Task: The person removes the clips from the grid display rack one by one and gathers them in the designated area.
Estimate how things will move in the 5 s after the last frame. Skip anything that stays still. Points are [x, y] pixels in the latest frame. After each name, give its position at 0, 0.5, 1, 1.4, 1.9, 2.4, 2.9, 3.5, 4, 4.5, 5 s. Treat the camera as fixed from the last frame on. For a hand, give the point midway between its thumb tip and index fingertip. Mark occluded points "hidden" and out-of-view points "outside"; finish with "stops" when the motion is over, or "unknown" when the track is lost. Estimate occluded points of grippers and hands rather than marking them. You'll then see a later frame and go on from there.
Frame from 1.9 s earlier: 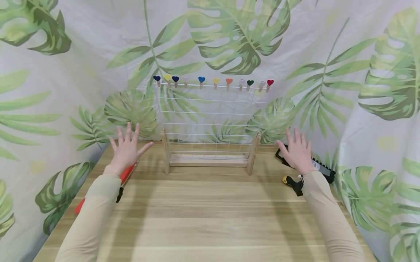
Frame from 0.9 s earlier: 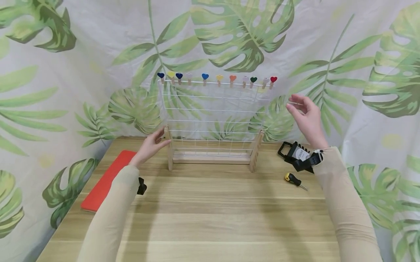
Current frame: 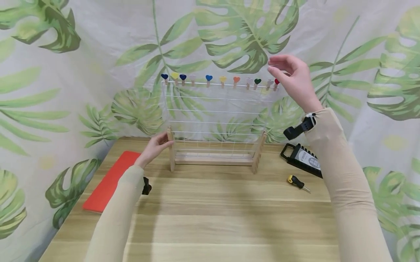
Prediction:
navy heart clip: [165, 78] [165, 78] [165, 78] [165, 78] [164, 78] [164, 78] [166, 77] [166, 77] [184, 115] [187, 151] [186, 175]
right hand: [259, 65] [214, 61] [181, 64] [164, 69] [156, 76] [154, 78] [156, 74] [159, 76] [176, 113] [179, 149] [178, 172]

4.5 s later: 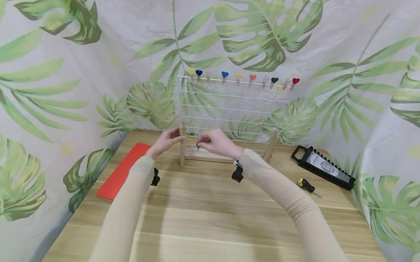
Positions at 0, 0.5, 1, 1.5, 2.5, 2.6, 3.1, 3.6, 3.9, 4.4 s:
navy heart clip: [198, 147] [196, 171] [195, 177] stops
right hand: [191, 144] [188, 168] [188, 172] [190, 170] [190, 65] [189, 65] [183, 71] stops

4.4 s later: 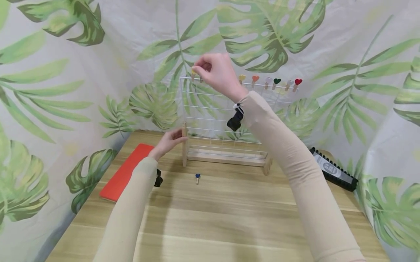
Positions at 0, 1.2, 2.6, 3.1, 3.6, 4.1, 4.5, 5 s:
yellow heart clip: [193, 74] [206, 174] [206, 179] stops
right hand: [186, 70] [198, 169] [201, 167] [202, 118] [199, 68] [193, 75] stops

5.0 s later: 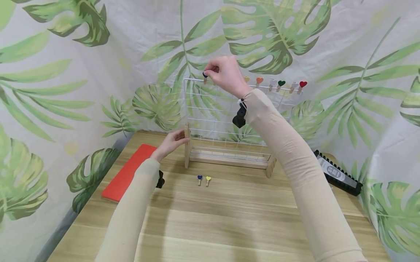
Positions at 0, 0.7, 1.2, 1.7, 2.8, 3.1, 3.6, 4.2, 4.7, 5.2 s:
navy heart clip: [205, 76] [217, 72] [222, 121] [221, 163] [218, 181] stops
right hand: [197, 73] [210, 70] [216, 119] [213, 160] [210, 177] [212, 173] [216, 123] [214, 71] [208, 75] [207, 75]

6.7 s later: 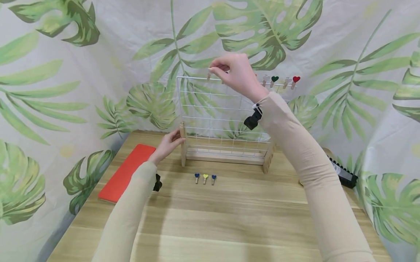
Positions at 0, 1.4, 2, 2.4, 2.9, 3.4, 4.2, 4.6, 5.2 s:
pale pink heart clip: [209, 74] [222, 176] [221, 179] stops
right hand: [202, 71] [213, 173] [213, 175] [217, 168] [219, 117] [222, 67] [215, 75] [215, 74] [219, 77]

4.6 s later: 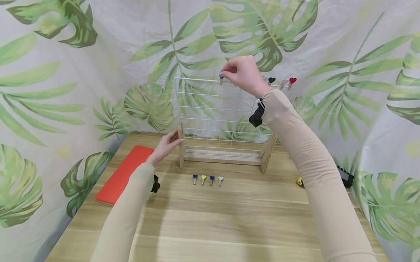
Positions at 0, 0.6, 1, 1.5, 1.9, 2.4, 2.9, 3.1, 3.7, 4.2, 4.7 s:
bright blue heart clip: [222, 77] [224, 80] [227, 125] [229, 171] [229, 178] [229, 179] stops
right hand: [213, 75] [217, 78] [219, 123] [221, 166] [221, 175] [221, 176] [221, 176] [220, 177] [221, 163] [228, 92] [227, 75]

